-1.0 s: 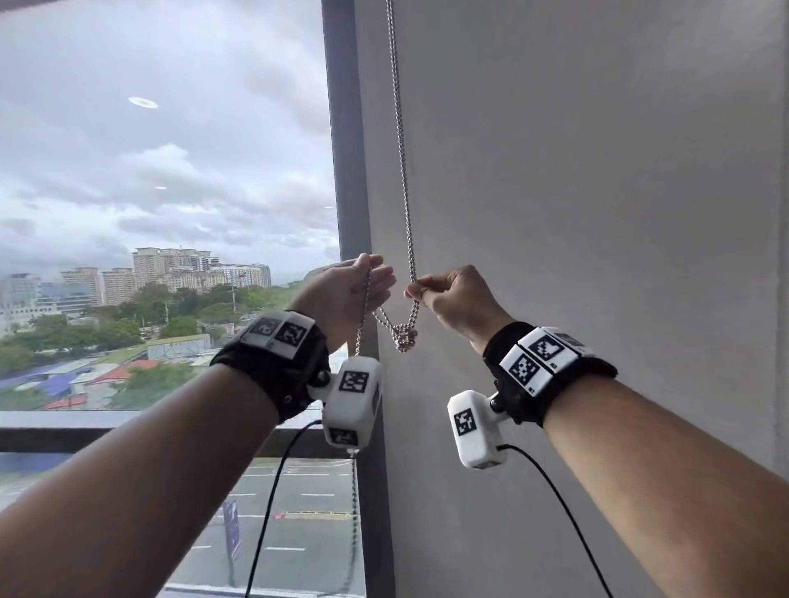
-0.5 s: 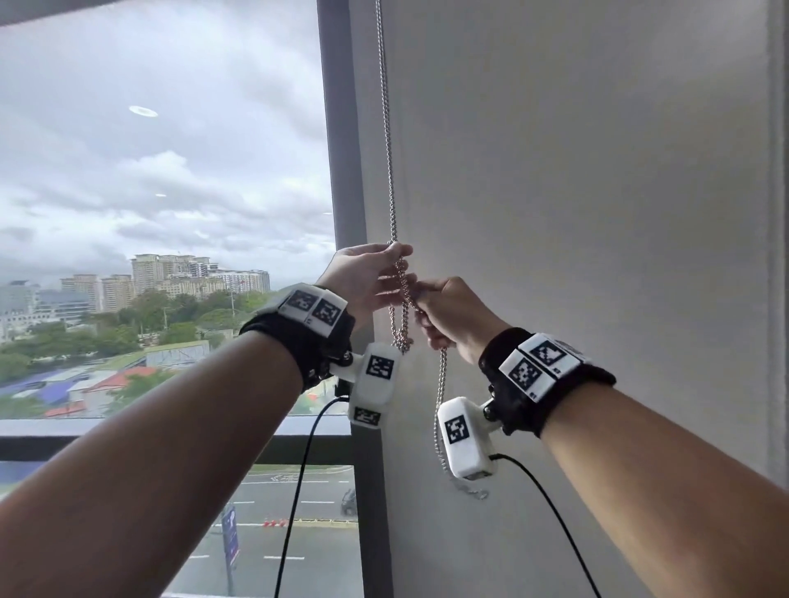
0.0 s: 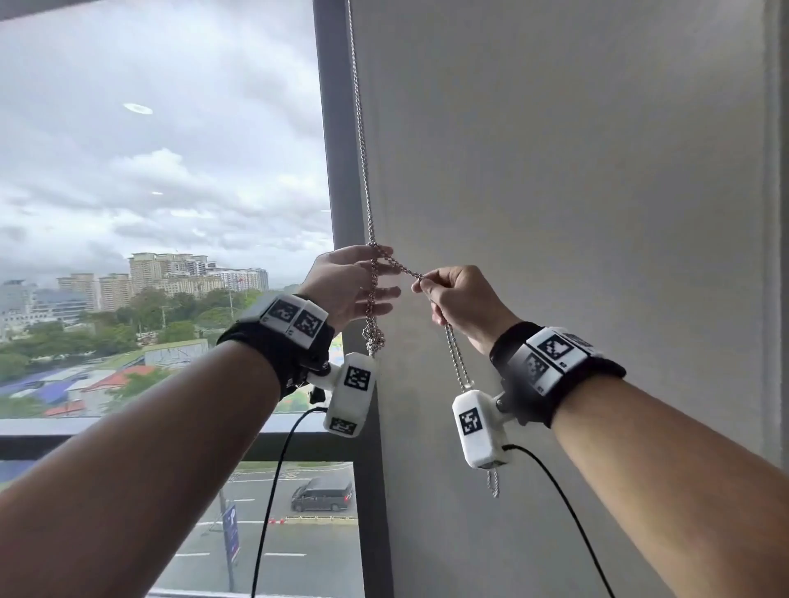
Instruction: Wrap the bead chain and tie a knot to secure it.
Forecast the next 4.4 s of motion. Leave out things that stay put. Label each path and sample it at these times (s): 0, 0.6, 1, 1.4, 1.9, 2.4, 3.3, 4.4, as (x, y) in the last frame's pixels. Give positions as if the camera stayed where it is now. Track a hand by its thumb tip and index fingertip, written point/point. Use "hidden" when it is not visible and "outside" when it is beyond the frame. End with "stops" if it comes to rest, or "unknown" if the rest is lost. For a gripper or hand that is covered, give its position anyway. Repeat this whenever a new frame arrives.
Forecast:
silver bead chain: (372, 323) (395, 317) (402, 324) (390, 292) (404, 296) (420, 306) (415, 325) (403, 344)
left hand: (376, 285)/(391, 261) (422, 277)/(412, 292) (409, 295)/(388, 289) (382, 296)/(367, 283) (367, 332)/(368, 347) (360, 372)/(367, 384) (402, 313)/(389, 328) (400, 359)/(413, 365)
right hand: (424, 284)/(414, 294) (410, 268)/(402, 265) (404, 269)/(395, 269) (416, 281)/(403, 289) (429, 278)/(412, 298) (424, 282)/(416, 297) (421, 295)/(392, 310) (398, 317)/(387, 322)

